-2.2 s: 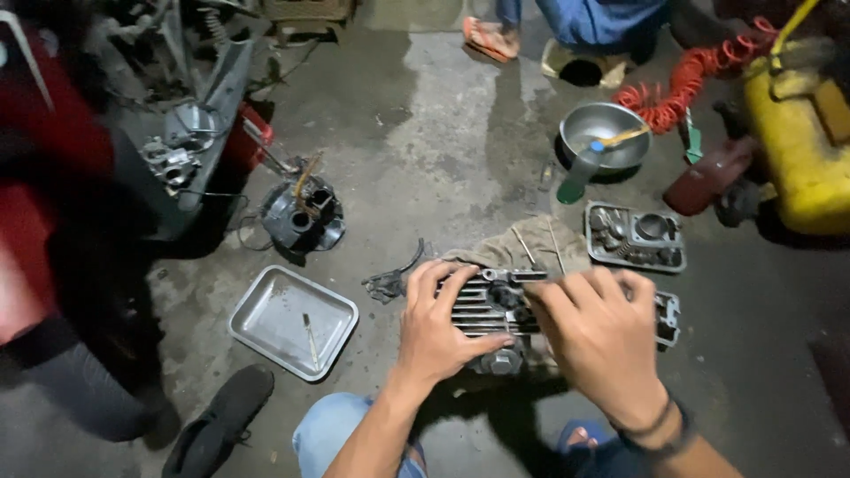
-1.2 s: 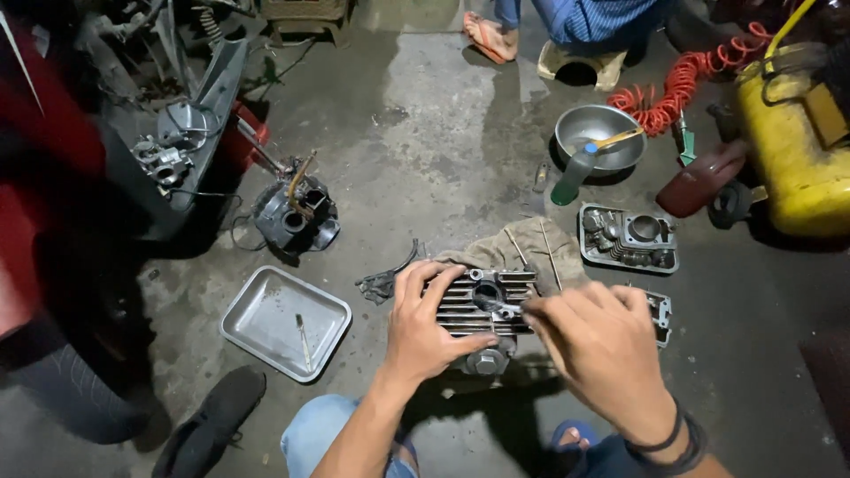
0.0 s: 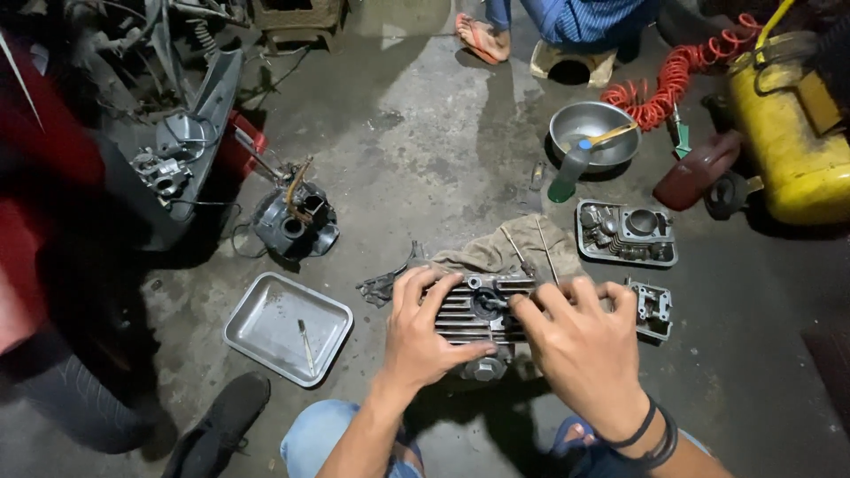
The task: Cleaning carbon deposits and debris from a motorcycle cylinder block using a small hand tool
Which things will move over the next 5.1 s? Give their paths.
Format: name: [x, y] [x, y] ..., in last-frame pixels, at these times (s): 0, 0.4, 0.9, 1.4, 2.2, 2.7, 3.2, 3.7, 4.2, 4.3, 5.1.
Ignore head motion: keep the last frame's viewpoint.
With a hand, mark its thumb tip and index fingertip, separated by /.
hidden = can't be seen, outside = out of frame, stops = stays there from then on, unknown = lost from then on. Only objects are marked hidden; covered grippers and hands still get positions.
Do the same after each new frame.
finned metal cylinder block: [473, 323] [473, 321] [473, 318] [477, 322] [484, 320] [489, 321] [488, 322] [493, 320] [494, 323] [499, 325] [507, 329]
small metal scraping tool: [503, 304] [503, 309] [501, 303] [504, 301] [505, 300] [518, 295] [512, 303] [528, 304] [545, 310] [548, 311] [572, 319]
left hand: [497, 346]/[459, 275] [496, 340]/[459, 273] [496, 339]/[459, 273] [500, 339]/[463, 274] [516, 339]/[479, 270] [522, 340]/[482, 271] [524, 342]/[485, 274] [530, 335]/[489, 273] [541, 339]/[505, 280] [549, 343]/[511, 283] [561, 353]/[547, 293]
right hand: [534, 318]/[520, 292] [525, 315]/[522, 300] [516, 307]/[526, 313] [534, 316]/[523, 295] [529, 301]/[529, 302] [528, 290]/[576, 322] [535, 307]/[538, 307] [548, 308]/[563, 317] [539, 316]/[538, 311] [545, 318]/[546, 317] [586, 320]/[595, 347]

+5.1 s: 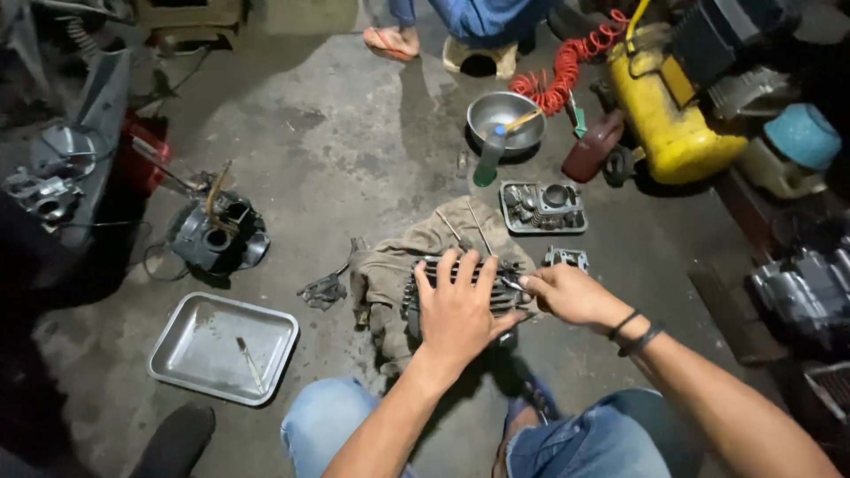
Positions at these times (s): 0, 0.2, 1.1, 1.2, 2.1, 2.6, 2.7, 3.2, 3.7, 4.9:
left hand: [512, 313]/[494, 260] [514, 310]/[494, 260] [520, 306]/[507, 256] [524, 301]/[516, 257] [512, 280]/[512, 278] [514, 280]/[509, 281] [514, 280]/[508, 280] [510, 278]/[503, 278] [509, 285]/[505, 284] [520, 296]/[512, 272]
right hand: [527, 283]/[538, 305] [523, 291]/[536, 280] [540, 280]/[549, 313] [537, 279]/[552, 310] [543, 288]/[539, 274] [531, 284]/[534, 315] [533, 297]/[533, 304] [533, 295]/[532, 284] [534, 301]/[534, 289] [535, 287]/[539, 281]

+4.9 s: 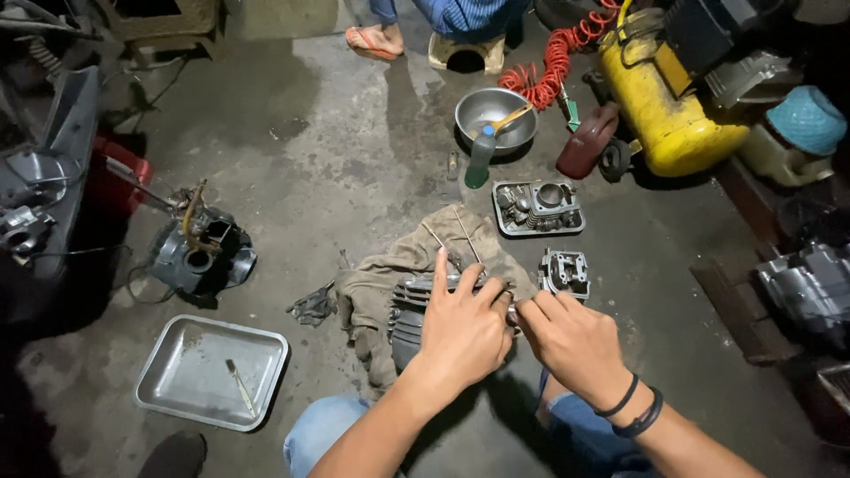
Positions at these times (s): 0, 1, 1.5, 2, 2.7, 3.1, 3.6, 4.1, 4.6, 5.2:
right hand: [523, 314]/[527, 307] [524, 305]/[539, 320] [529, 309]/[533, 312] [522, 315]/[546, 332] [534, 315]/[530, 304] [522, 310]/[539, 336] [522, 314]/[525, 307] [522, 310]/[545, 327] [528, 307]/[540, 319] [521, 307]/[537, 334]

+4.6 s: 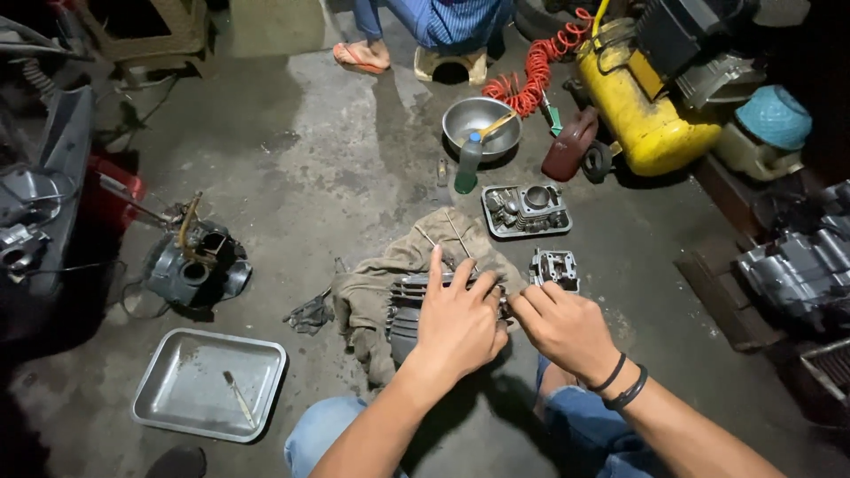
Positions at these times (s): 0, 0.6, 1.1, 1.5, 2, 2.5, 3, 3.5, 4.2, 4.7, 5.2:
right hand: [517, 300]/[528, 311] [511, 301]/[527, 327] [517, 303]/[521, 304] [507, 307]/[523, 315] [515, 318]/[521, 306] [520, 308]/[524, 301] [518, 298]/[522, 327] [519, 318]/[522, 298] [514, 300]/[523, 330] [522, 314]/[522, 303] [520, 296]/[523, 327]

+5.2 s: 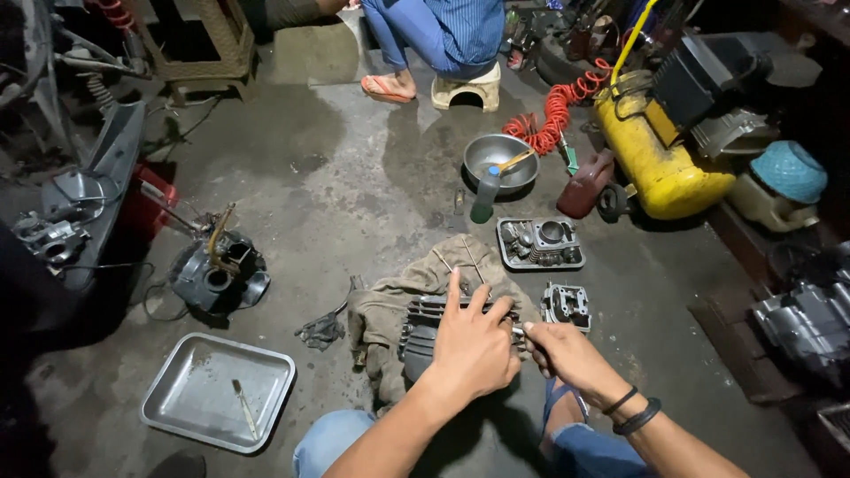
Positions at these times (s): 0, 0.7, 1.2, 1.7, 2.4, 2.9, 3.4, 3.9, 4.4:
right hand: [531, 324]/[534, 355] [527, 335]/[537, 336] [529, 344]/[533, 325] [534, 331]/[542, 342] [527, 337]/[539, 346] [527, 358]/[531, 336] [530, 330]/[540, 339] [532, 338]/[528, 318] [540, 335]/[535, 321]

